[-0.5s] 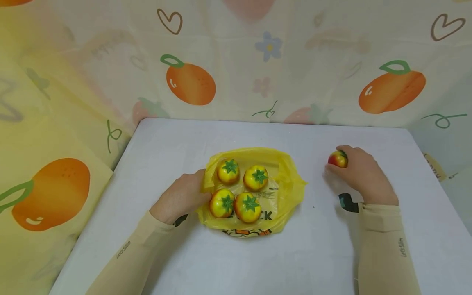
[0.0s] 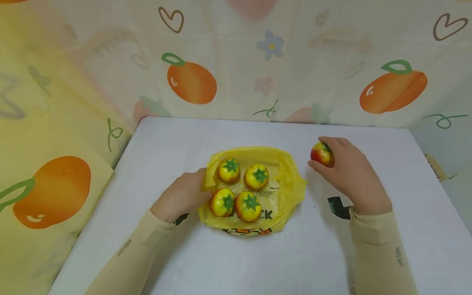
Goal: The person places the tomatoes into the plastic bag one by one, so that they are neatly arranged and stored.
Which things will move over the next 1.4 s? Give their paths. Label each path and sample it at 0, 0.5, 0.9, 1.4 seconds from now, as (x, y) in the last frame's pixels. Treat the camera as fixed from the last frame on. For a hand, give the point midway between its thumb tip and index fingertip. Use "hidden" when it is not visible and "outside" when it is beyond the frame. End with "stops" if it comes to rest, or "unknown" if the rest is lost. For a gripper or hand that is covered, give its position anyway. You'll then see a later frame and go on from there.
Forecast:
yellow-red tomato with green stem: (322, 154) (277, 173) (267, 181) (262, 189)
right hand: (308, 152) (264, 170) (254, 182) (252, 189)

